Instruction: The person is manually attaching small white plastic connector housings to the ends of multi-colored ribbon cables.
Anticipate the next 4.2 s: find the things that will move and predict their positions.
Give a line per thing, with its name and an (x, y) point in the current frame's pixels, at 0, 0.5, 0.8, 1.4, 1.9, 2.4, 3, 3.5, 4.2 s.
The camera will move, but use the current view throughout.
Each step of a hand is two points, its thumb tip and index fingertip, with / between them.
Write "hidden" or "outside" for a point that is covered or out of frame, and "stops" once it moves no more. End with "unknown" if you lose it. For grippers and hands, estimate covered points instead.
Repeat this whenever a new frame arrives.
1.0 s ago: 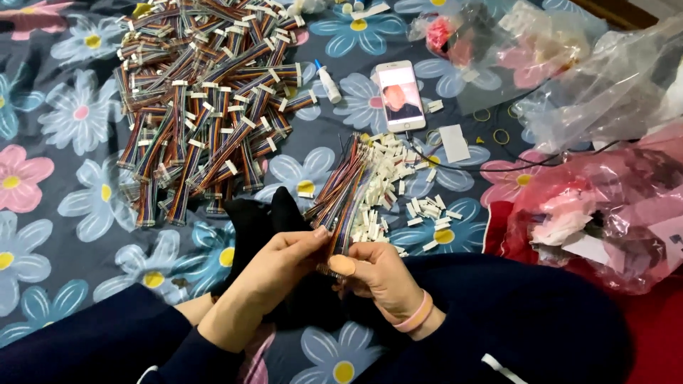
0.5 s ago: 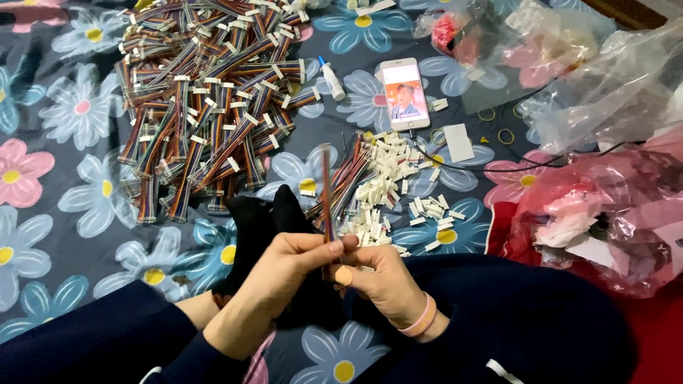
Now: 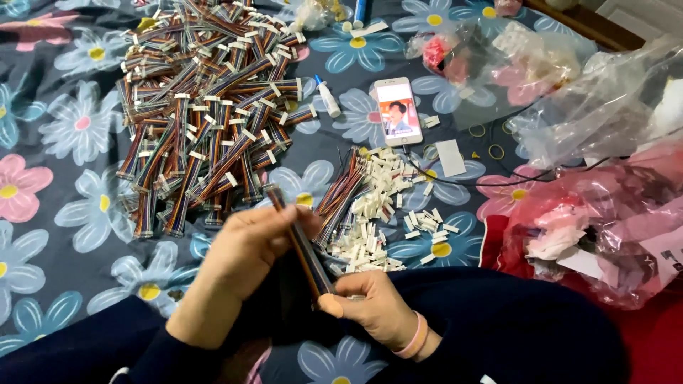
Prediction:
multi-colored ribbon cable: (301, 247) (321, 299) (326, 306) (322, 306) (323, 305) (322, 303) (305, 299) (300, 315) (295, 309)
small white connector housing: hidden hidden hidden hidden hidden hidden (348, 255) (346, 264) (342, 279)
bunch of white connector housings: hidden hidden hidden hidden hidden hidden (370, 271) (373, 281) (374, 291)
left hand: (293, 212)/(309, 219) (356, 266)/(360, 279) (359, 270)/(362, 285) (358, 267)/(355, 289) (359, 266)/(363, 285) (356, 269)/(366, 273) (338, 257)/(346, 271) (342, 280)/(356, 283) (336, 282)/(347, 291)
right hand: (319, 301)/(351, 313) (350, 243)/(355, 270) (361, 249)/(367, 274) (355, 249)/(356, 271) (355, 249)/(347, 255) (364, 245)/(347, 258) (371, 255)/(344, 232) (348, 259)/(339, 247) (344, 277)/(334, 273)

